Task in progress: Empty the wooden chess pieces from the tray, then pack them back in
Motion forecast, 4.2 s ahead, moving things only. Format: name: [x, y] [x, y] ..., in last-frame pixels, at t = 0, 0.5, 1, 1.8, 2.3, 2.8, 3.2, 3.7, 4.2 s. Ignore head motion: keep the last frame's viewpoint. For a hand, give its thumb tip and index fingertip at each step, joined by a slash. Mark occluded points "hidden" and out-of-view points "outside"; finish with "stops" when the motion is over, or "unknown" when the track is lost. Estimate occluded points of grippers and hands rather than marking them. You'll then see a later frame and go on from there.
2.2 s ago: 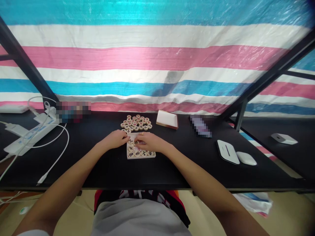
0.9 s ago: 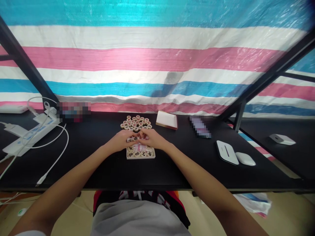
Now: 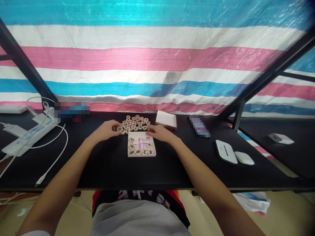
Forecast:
left hand: [122, 133]/[122, 128] [126, 138]/[124, 137] [125, 135]/[125, 130] [133, 142]/[131, 140] stops

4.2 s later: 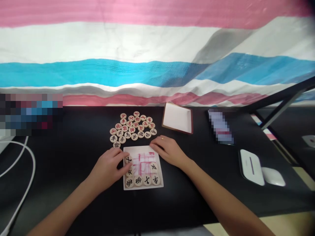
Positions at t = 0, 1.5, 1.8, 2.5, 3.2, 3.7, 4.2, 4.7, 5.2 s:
white square tray with pink-printed lining: [143, 168] [142, 162] [142, 161] [142, 161] [141, 161] [144, 163] stops
round wooden chess piece: [128, 160] [116, 156] [117, 150] [113, 152] hidden hidden hidden hidden hidden
round wooden chess piece: [129, 172] [129, 172] [129, 172] [127, 171] [115, 165] [116, 156] [117, 158] stops
round wooden chess piece: [154, 167] [154, 167] [154, 167] [154, 167] [154, 167] [154, 167] [154, 167] [154, 166] [147, 164]
left hand: [130, 163]/[129, 157] [118, 157]/[116, 153] [117, 152]/[119, 148] [131, 181]/[131, 172] [119, 170]/[117, 165] [118, 161]/[118, 157] [125, 164]/[124, 164] [153, 193]/[159, 178] [143, 180]/[144, 172]

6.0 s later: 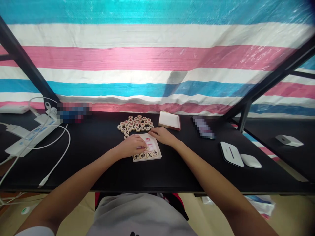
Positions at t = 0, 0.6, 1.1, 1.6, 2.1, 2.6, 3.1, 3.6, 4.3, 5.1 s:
round wooden chess piece: [139, 141] [134, 138] [126, 142] hidden hidden hidden hidden hidden hidden hidden
round wooden chess piece: [136, 157] [136, 157] [136, 157] [136, 157] [136, 157] [136, 157] [136, 157] [136, 157] [137, 153] [133, 148]
left hand: [146, 150]/[147, 150] [136, 142]/[137, 139] [127, 147]/[126, 145] [128, 136]/[128, 138] [127, 134]/[128, 134] [115, 127]/[113, 126] [119, 128]/[117, 124] [118, 128]/[118, 120] [137, 157]/[137, 159] [138, 155]/[139, 152]

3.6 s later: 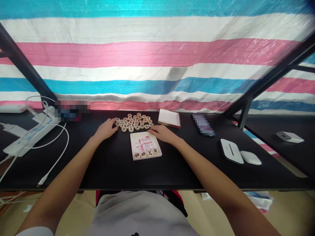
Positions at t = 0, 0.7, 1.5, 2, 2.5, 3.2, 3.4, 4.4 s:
round wooden chess piece: [137, 155] [135, 152] [132, 147] [134, 138] [122, 133] hidden hidden hidden
left hand: [118, 126]/[117, 118] [137, 155]/[136, 157] [137, 153]/[139, 151] [133, 141]/[139, 136] [124, 136]/[122, 135] [136, 143]/[136, 142] [138, 147]/[138, 146] [138, 147]/[137, 146]
right hand: [149, 131]/[150, 135] [148, 131]/[150, 134] [148, 131]/[150, 134] [148, 131]/[151, 135] [148, 131]/[150, 135] [149, 130]/[148, 131] [149, 127]/[146, 123] [175, 180]/[167, 164]

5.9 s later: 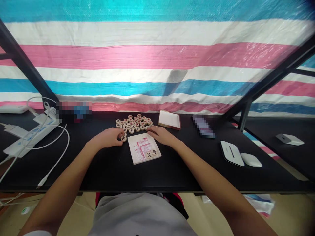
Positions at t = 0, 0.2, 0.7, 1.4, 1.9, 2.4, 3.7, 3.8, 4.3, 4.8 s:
round wooden chess piece: [149, 154] [149, 154] [149, 154] [146, 153] [132, 139] [125, 139] [125, 139] [125, 139] [126, 137] hidden
left hand: [121, 142]/[122, 138] [123, 142]/[125, 140] [128, 134]/[128, 136] [146, 157]/[147, 155] [135, 142]/[132, 142] [126, 142]/[121, 141] [123, 135]/[121, 137] [123, 135]/[121, 137] [126, 139]/[120, 141] [134, 145]/[133, 145]
right hand: [149, 133]/[146, 132] [149, 133]/[147, 132] [149, 134]/[149, 135] [149, 133]/[149, 136] [149, 133]/[149, 136] [149, 133]/[149, 135] [149, 133]/[149, 135] [149, 133]/[149, 135] [149, 133]/[149, 136] [161, 136]/[153, 138]

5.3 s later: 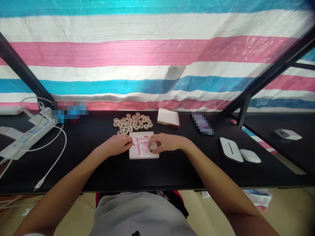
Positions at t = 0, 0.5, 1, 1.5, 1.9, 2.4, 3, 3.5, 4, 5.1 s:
round wooden chess piece: [151, 150] [147, 145] [144, 142] [141, 143] [139, 145] [124, 143] [125, 134] [125, 130] [126, 130] hidden
left hand: [132, 144]/[131, 146] [132, 144]/[130, 147] [132, 142]/[132, 143] [140, 147]/[141, 142] [141, 147]/[140, 145] [125, 146]/[122, 144] [127, 137]/[126, 135] [126, 133]/[125, 133] [124, 134]/[116, 137] [123, 134]/[130, 132]
right hand: [154, 153]/[148, 150] [148, 149]/[147, 145] [148, 144]/[144, 140] [145, 145]/[145, 142] [146, 145]/[145, 142] [146, 144]/[145, 141] [147, 144]/[146, 141] [146, 135]/[145, 134] [152, 130]/[148, 131] [147, 133]/[142, 130]

